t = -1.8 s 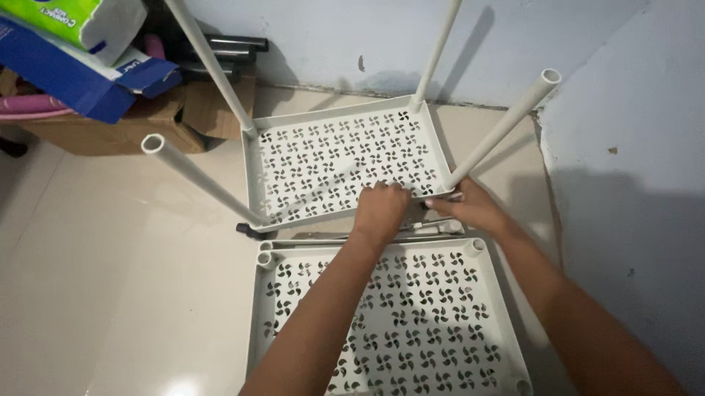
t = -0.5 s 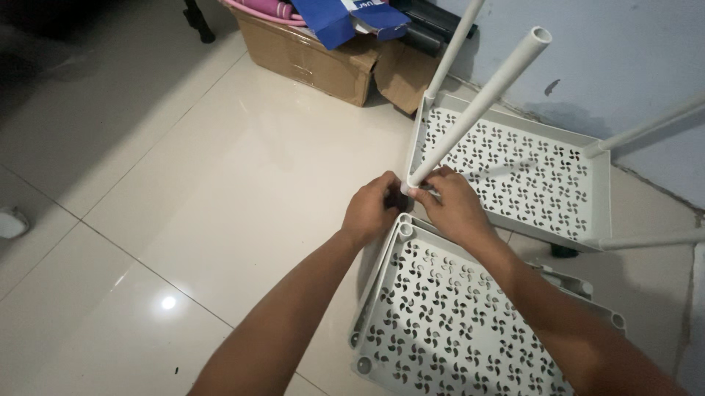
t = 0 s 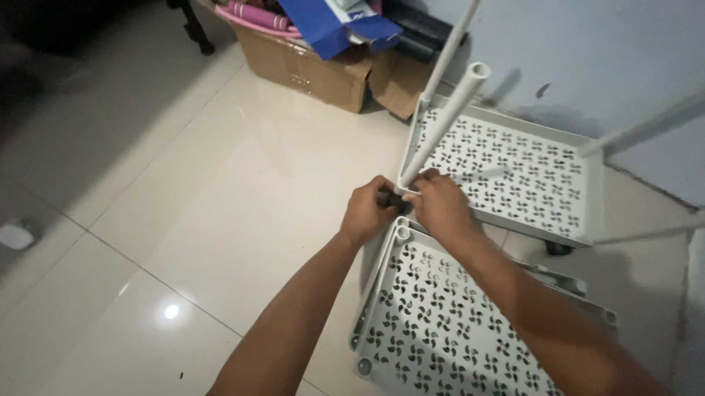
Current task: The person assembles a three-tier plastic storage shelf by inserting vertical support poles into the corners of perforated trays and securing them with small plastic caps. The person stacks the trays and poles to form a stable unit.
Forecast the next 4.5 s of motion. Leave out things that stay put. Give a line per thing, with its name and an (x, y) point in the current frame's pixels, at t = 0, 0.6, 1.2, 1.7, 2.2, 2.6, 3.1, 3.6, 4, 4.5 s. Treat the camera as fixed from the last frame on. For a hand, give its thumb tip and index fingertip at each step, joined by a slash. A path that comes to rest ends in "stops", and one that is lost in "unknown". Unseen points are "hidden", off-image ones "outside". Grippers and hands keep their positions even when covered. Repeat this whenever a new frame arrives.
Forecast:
white perforated base tray with poles and wheels: (501, 176) (552, 168) stops
white perforated plastic tray: (474, 330) (480, 323) (585, 289) outside outside outside outside outside outside outside
black caster wheel: (390, 200) (437, 182) stops
left hand: (393, 211)/(391, 191) (391, 277)/(387, 257) (410, 193)/(400, 163) outside outside outside outside/(574, 25) outside outside outside
right hand: (404, 199)/(408, 185) (572, 339)/(592, 311) outside outside outside outside (680, 40)/outside (690, 64)/outside outside outside

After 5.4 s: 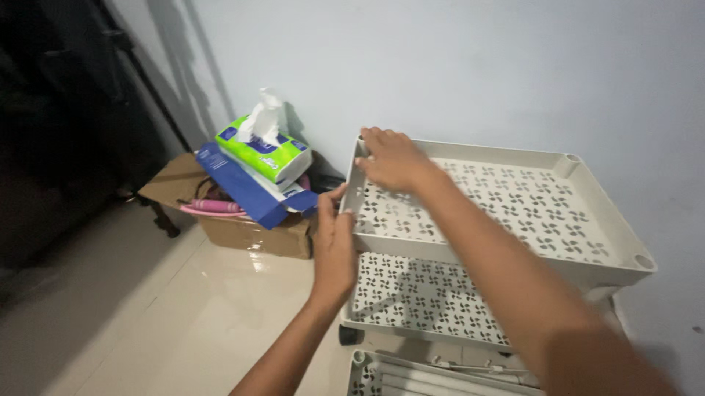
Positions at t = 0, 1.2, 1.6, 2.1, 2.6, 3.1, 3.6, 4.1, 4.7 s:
white perforated plastic tray: (485, 209) (476, 226) stops
white plastic pole: hidden outside (495, 255) (456, 125) (349, 124) (349, 137) (361, 112) (357, 105) (349, 122)
left hand: (345, 213)/(348, 190) (352, 209)/(350, 184) (348, 210)/(357, 185) (341, 206)/(354, 184) (351, 214)/(358, 200) (365, 206)/(370, 192) (369, 181)/(367, 198) (376, 175)/(371, 196) (367, 216)/(364, 185)
right hand: (359, 159)/(367, 124) outside (495, 270)/(472, 238) (414, 164)/(401, 174) (341, 151)/(370, 77) (337, 99)/(301, 82) (330, 73)/(318, 81) (341, 53)/(306, 51) (327, 156)/(328, 135)

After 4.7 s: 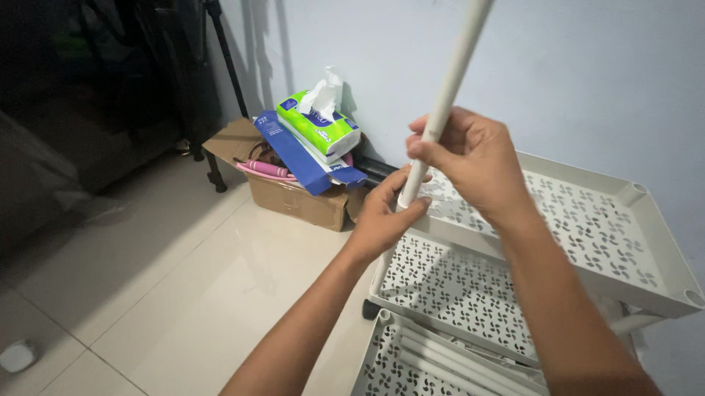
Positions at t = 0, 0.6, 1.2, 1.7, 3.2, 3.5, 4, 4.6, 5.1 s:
white plastic pole: (441, 110) (487, 105) (511, 103) (438, 93) (448, 98) (445, 105) (445, 131) (445, 88) (445, 88)
white plastic pole: (468, 379) (468, 379) (468, 379) (468, 379) (468, 379) (468, 379) (468, 379) (468, 379) (485, 390)
white plastic pole: (471, 358) (471, 358) (471, 358) (471, 358) (471, 358) (471, 358) (471, 358) (471, 358) (480, 370)
white plastic pole: (469, 369) (469, 369) (469, 369) (469, 369) (469, 369) (469, 369) (469, 369) (469, 369) (480, 380)
left hand: (428, 202)/(428, 174) (436, 206)/(430, 180) (433, 205)/(430, 195) (426, 197)/(427, 178) (424, 202)/(428, 174) (427, 206)/(434, 182) (427, 209)/(426, 181) (429, 222)/(393, 190) (428, 258)/(400, 218)
right hand: (410, 139)/(411, 122) (505, 115)/(495, 108) (555, 90)/(525, 103) (450, 81)/(428, 91) (408, 120)/(414, 154) (411, 136)/(416, 157) (407, 131)/(424, 167) (482, 331)/(472, 323) outside/(486, 374)

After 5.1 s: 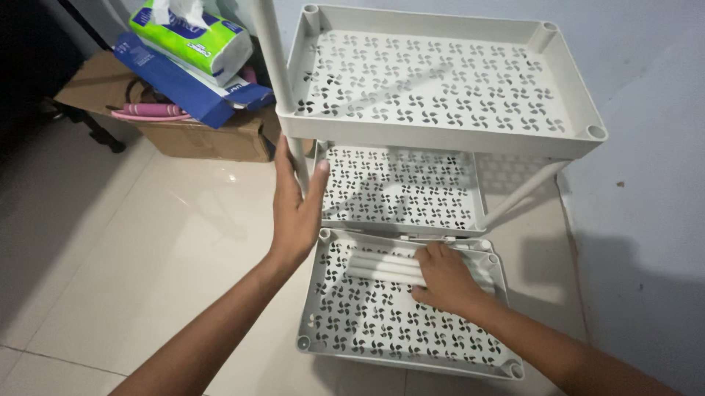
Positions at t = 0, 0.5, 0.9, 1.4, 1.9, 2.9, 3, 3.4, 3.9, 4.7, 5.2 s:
white plastic pole: (413, 278) (424, 277) (502, 57) (449, 119) (454, 112) outside outside outside outside outside outside
white plastic pole: (413, 261) (419, 263) (498, 28) (441, 79) (431, 78) (431, 78) (431, 78) (431, 78) (431, 78) (431, 78) (450, 67)
white plastic pole: (413, 270) (422, 270) (500, 44) (445, 98) (455, 103) stops
left hand: (323, 166)/(285, 128) (351, 159)/(295, 89) (388, 107)/(370, 24) (374, 141)/(390, 104) (237, 2)/outside (317, 67)/(307, 25) (318, 68)/(301, 10) (320, 70)/(299, 9) (318, 74)/(301, 13) (311, 68)/(305, 47) outside
right hand: (421, 291)/(424, 262) (426, 290)/(413, 262) (519, 99)/(515, 56) (471, 90)/(470, 90) (445, 99)/(448, 94) outside outside outside outside outside (430, 80)/(435, 75)

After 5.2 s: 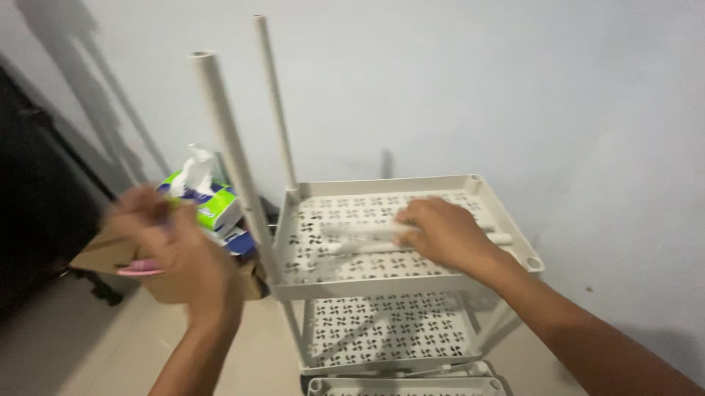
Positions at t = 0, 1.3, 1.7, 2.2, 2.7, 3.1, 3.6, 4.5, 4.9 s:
white plastic pole: (408, 230) (528, 91) (538, 98) (545, 89) (589, 95) stops
white plastic pole: (419, 243) (419, 243) (419, 243) (425, 245) (435, 202) (515, 178) (616, 137) (545, 161) (537, 165)
left hand: (191, 209)/(157, 194) (484, 274)/(458, 236) (481, 273)/(459, 232) (467, 255)/(460, 228) (451, 210)/(455, 188) (513, 204)/(505, 172) (535, 240)/(521, 194) (517, 276)/(512, 244) (511, 271)/(508, 243)
right hand: (395, 238)/(398, 231) (501, 99)/(497, 96) (487, 125)/(494, 112) (480, 145)/(495, 141) (536, 152)/(563, 129) (552, 161)/(531, 156) (625, 136)/(609, 126) (546, 152)/(547, 132) (559, 146)/(524, 142)

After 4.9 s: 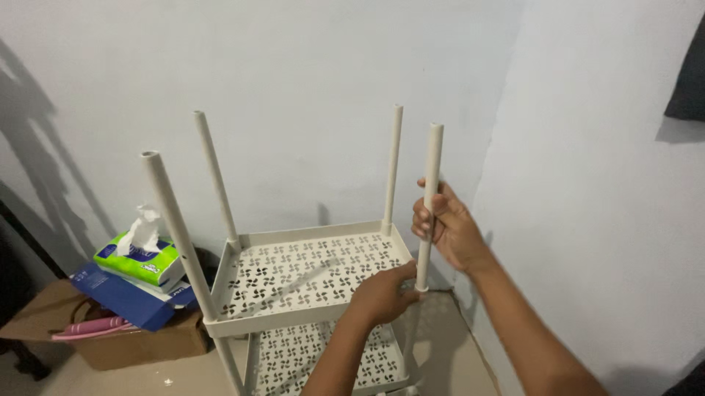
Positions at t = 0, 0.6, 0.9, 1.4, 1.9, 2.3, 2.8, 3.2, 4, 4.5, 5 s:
white perforated plastic tray: (383, 387) (383, 387) (383, 387) (383, 387) (383, 387) (383, 387) outside outside (306, 119) (301, 142) (267, 144)
white plastic pole: (430, 207) (433, 215) (427, 215) (427, 214) (418, 224) (404, 255) stops
left hand: (424, 298)/(422, 274) (413, 296)/(412, 276) (410, 295)/(411, 271) (412, 294)/(411, 267) (393, 306)/(387, 280) outside/(315, 391) outside outside (138, 92)/(154, 115) (165, 141)/(180, 156) (107, 185)/(166, 193)
right hand: (438, 192)/(417, 189) (433, 205)/(420, 232) (415, 228)/(411, 236) (407, 219)/(413, 244) (401, 230)/(411, 253) (408, 392)/(423, 358) outside (457, 361)/(452, 341) (445, 116)/(437, 113) (421, 138)/(417, 137) (318, 152)/(316, 116)

